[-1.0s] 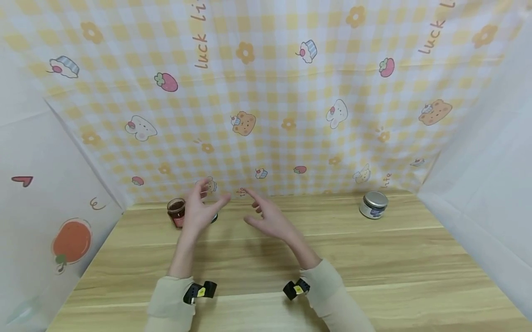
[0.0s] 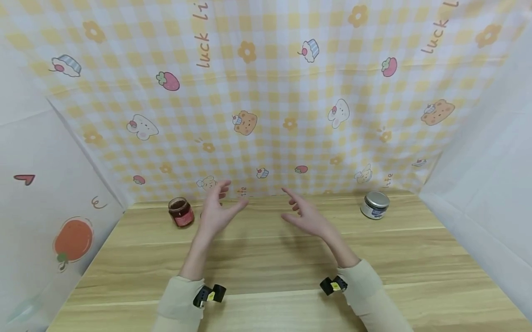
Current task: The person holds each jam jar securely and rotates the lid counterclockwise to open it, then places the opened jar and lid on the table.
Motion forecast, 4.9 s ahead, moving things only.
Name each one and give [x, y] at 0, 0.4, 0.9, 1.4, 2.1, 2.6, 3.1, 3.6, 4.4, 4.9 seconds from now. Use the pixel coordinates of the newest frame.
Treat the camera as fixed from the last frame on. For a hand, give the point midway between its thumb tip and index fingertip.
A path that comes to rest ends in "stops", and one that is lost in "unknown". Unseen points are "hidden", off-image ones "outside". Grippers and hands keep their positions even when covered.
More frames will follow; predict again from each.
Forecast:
left hand: [235, 192] [242, 194] [249, 196] [262, 195] [272, 197] [281, 201] [292, 203] [300, 205] [310, 209] [321, 212]
right hand: [279, 202] [294, 195] [310, 187] [324, 184] [347, 182] [361, 186] [371, 193] [374, 195] [371, 197] [370, 201]

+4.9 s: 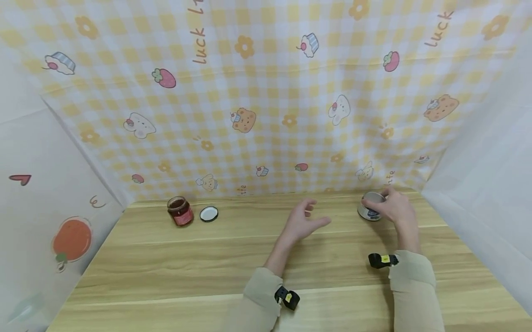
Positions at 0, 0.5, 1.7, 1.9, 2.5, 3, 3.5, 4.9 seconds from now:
dark jam jar with white and purple label: [371, 209] [367, 209] [352, 205] [350, 206] [345, 204] [342, 202] [333, 201] [302, 213]
silver metal jar lid: [373, 199] [370, 199] [356, 195] [353, 196] [348, 196] [345, 194] [337, 194] [307, 206]
left hand: [322, 211] [333, 213] [354, 208] [353, 206] [351, 203] [351, 203] [343, 205] [310, 215]
right hand: [371, 199] [368, 198] [353, 197] [349, 198] [344, 199] [339, 195] [330, 195] [299, 207]

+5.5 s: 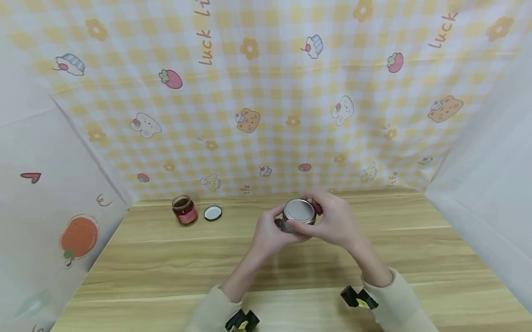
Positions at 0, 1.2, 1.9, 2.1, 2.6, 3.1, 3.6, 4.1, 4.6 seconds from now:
dark jam jar with white and purple label: [296, 218] [291, 226] [290, 229] [288, 222] [285, 217] [287, 221] [290, 232] [290, 245] [286, 223]
silver metal jar lid: [299, 211] [293, 220] [294, 220] [291, 213] [292, 210] [295, 214] [296, 222] [295, 230] [292, 215]
left hand: [302, 220] [296, 236] [295, 235] [294, 227] [293, 219] [296, 226] [295, 240] [294, 249] [294, 230]
right hand: [292, 213] [285, 224] [292, 218] [294, 211] [289, 214] [291, 218] [292, 225] [292, 232] [294, 213]

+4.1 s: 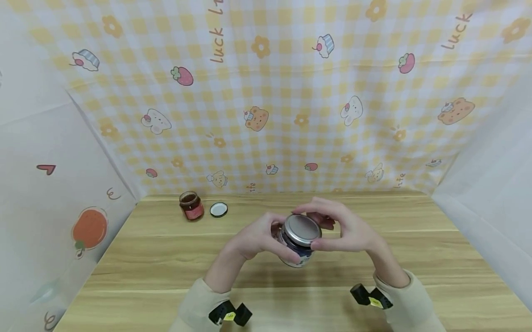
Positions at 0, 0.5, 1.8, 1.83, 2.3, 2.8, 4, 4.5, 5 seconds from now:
dark jam jar with white and purple label: [297, 243] [293, 221] [293, 226] [293, 226] [293, 226] [293, 222] [278, 204] [273, 201] [269, 201]
silver metal jar lid: [303, 229] [299, 213] [304, 219] [303, 219] [307, 216] [313, 206] [316, 199] [313, 199] [309, 200]
left hand: [301, 247] [301, 228] [303, 233] [303, 233] [302, 234] [301, 228] [284, 204] [279, 200] [274, 198]
right hand: [300, 231] [301, 212] [299, 222] [299, 222] [301, 218] [308, 207] [313, 198] [310, 198] [307, 200]

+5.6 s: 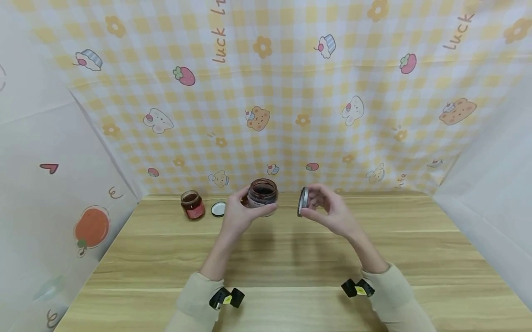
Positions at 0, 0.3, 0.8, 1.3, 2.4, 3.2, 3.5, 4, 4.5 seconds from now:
dark jam jar with white and purple label: [262, 197] [258, 197] [248, 197] [240, 198] [240, 206] stops
silver metal jar lid: [303, 201] [296, 201] [288, 199] [283, 198] [274, 207] [269, 213] [269, 214] [267, 214] [266, 210]
left hand: [268, 196] [263, 195] [252, 195] [243, 196] [240, 205] stops
right hand: [300, 202] [294, 202] [286, 199] [280, 198] [270, 210] [264, 216] [266, 216] [264, 217] [264, 213]

